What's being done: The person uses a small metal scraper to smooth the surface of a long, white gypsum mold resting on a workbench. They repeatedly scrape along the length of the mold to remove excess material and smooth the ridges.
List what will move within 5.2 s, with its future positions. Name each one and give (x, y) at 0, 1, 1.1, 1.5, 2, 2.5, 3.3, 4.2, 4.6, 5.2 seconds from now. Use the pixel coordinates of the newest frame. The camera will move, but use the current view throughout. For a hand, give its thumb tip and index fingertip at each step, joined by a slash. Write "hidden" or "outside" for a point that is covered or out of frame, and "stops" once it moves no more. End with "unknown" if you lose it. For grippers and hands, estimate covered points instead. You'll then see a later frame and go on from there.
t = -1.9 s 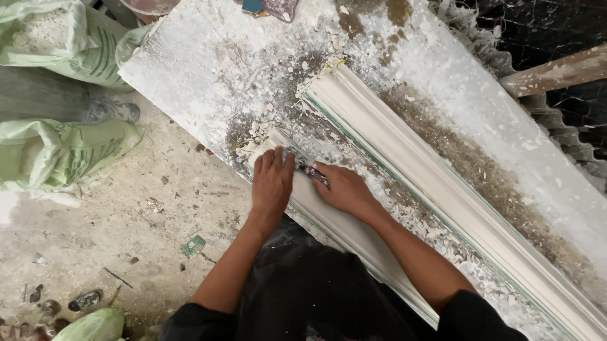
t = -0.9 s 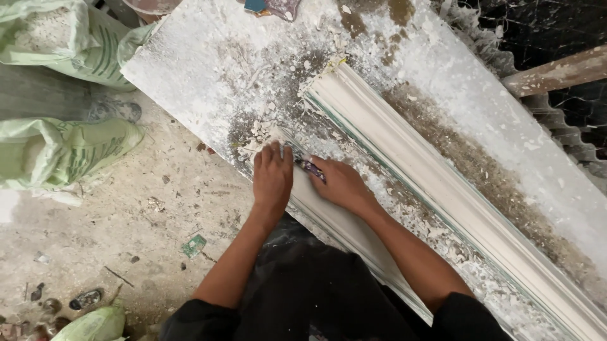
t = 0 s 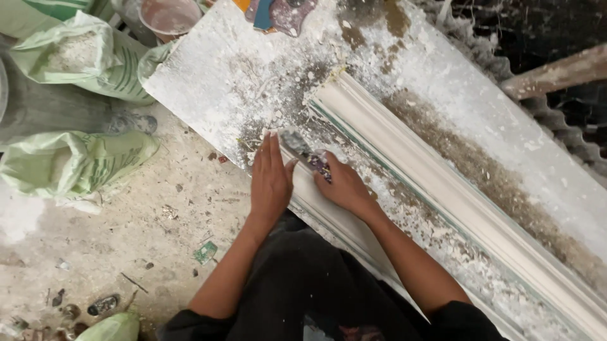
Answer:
small metal scraper with purple handle: (308, 156) (268, 139) (266, 135) (263, 135) (271, 138) (280, 142) (288, 147) (293, 148) (298, 151) (303, 155)
left hand: (292, 162)/(278, 136) (267, 146)/(282, 142) (263, 144)/(281, 141) (264, 144)/(282, 141) (272, 146)/(285, 145) (278, 147)/(295, 148) (288, 152)/(300, 152) (293, 155)/(303, 155) (299, 160)/(307, 158) (304, 161)/(312, 160)
right hand: (313, 175)/(320, 154) (300, 185)/(321, 175) (299, 186)/(319, 175) (293, 185)/(316, 173) (291, 183)/(314, 172) (292, 182)/(315, 172) (291, 182)/(316, 172) (301, 193)/(327, 182) (300, 194)/(328, 184) (304, 192)/(332, 184)

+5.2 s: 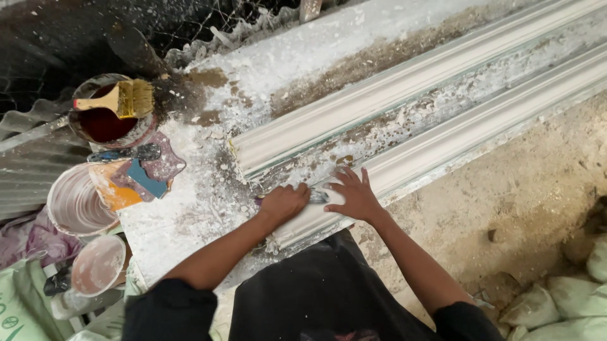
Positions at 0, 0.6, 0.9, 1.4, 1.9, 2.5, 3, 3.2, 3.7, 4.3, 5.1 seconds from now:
small metal scraper with purple handle: (293, 198) (301, 195) (310, 194) (325, 191) (328, 191) (331, 190) (350, 180) (345, 180) (361, 173) (357, 176) (351, 164)
left hand: (299, 200)/(300, 193) (309, 197)/(310, 189) (317, 196)/(318, 189) (331, 194)/(334, 185) (334, 193)/(340, 180) (336, 190)/(343, 179) (354, 183)/(358, 173) (352, 181)/(358, 170) (367, 174)/(371, 164) (363, 175)/(369, 165) (355, 164)/(364, 154)
right hand: (325, 211)/(327, 185) (330, 211)/(336, 183) (341, 207)/(344, 181) (361, 202)/(357, 179) (368, 199)/(363, 176) (376, 193)/(372, 169) (385, 189)/(379, 166) (390, 186)/(384, 163) (396, 183)/(391, 159) (401, 178)/(398, 158) (403, 176)/(403, 156)

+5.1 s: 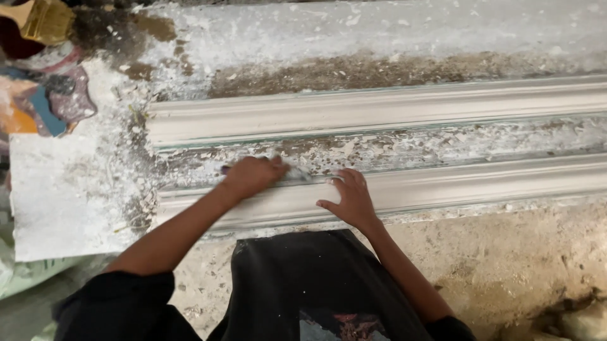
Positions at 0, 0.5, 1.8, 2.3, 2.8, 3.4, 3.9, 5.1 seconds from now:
small metal scraper with purple handle: (267, 171) (244, 205) (274, 193) (284, 187) (300, 185) (296, 181) (319, 180) (345, 176)
left hand: (271, 173)/(287, 165) (249, 205)/(254, 189) (282, 196)/(291, 183) (284, 190)/(302, 181) (304, 187)/(315, 178) (299, 185)/(310, 177) (319, 183)/(331, 176) (345, 180)/(351, 173)
right hand: (318, 204)/(331, 182) (321, 202)/(335, 171) (370, 188)/(369, 178) (366, 196)/(369, 176) (363, 203)/(369, 174) (364, 202)/(368, 173) (363, 202)/(368, 173) (361, 203)/(376, 169)

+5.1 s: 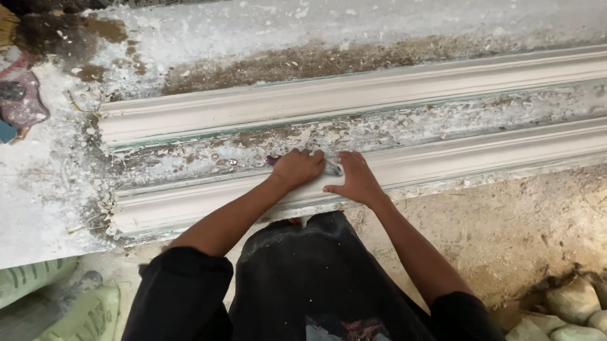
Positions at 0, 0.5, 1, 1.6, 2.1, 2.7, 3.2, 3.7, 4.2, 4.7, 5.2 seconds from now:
small metal scraper with purple handle: (305, 164) (276, 196) (309, 205) (328, 204) (313, 177) (314, 177) (317, 176) (312, 177) (301, 183) (260, 175) (279, 166)
left hand: (305, 168)/(311, 161) (283, 200)/(275, 181) (318, 204)/(304, 195) (336, 201)/(322, 193) (316, 170)/(304, 154) (318, 172)/(306, 158) (318, 175)/(307, 157) (318, 171)/(306, 158) (306, 181)/(302, 164) (266, 178)/(273, 165) (281, 170)/(293, 160)
right hand: (322, 190)/(337, 156) (324, 174)/(326, 159) (327, 164)/(325, 162) (336, 160)/(332, 155) (340, 158)/(337, 151) (338, 151)/(336, 149) (335, 150)/(332, 142) (337, 142)/(336, 136) (360, 143)/(363, 142) (349, 165)/(348, 156) (348, 168)/(348, 156)

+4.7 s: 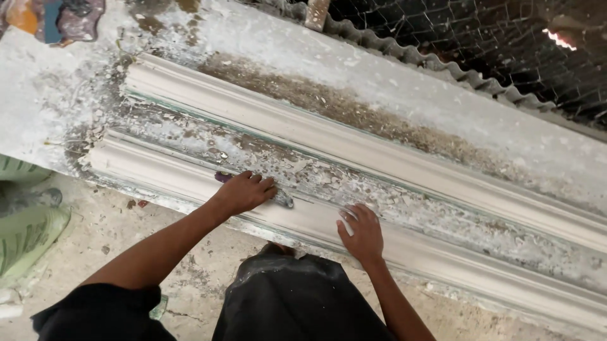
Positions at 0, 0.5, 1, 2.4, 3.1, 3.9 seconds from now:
small metal scraper with purple handle: (255, 189) (277, 190) (276, 188) (280, 189) (313, 199) (317, 198)
left hand: (259, 194)/(272, 187) (277, 194)/(292, 191) (280, 195)/(292, 191) (284, 194)/(300, 191) (319, 207)/(323, 202) (321, 205)/(331, 199)
right hand: (339, 222)/(342, 213) (338, 224)/(342, 213) (333, 226)/(343, 211) (328, 228)/(343, 211) (328, 228)/(350, 209) (347, 239)/(366, 218)

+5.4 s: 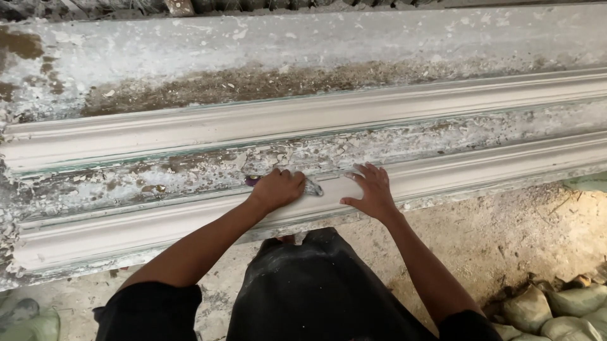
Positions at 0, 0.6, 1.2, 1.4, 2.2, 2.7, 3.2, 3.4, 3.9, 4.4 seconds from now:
small metal scraper with purple handle: (285, 184) (300, 182) (335, 176) (350, 174) (330, 196) (335, 200) (334, 196) (335, 193) (326, 185) (320, 184)
left hand: (291, 188)/(295, 179) (305, 186)/(313, 177) (340, 181)/(344, 176) (358, 178)/(356, 173) (336, 196)/(343, 180) (343, 198)/(348, 183) (342, 194)/(347, 180) (343, 192)/(349, 178) (331, 188)/(341, 175) (329, 186)/(336, 174)
right hand: (340, 202)/(348, 175) (364, 199)/(370, 174) (375, 198)/(379, 174) (374, 198)/(382, 172) (378, 198)/(383, 171) (384, 201)/(388, 174) (382, 197)/(387, 171) (383, 197)/(390, 171) (395, 194)/(396, 169) (398, 191)/(398, 166)

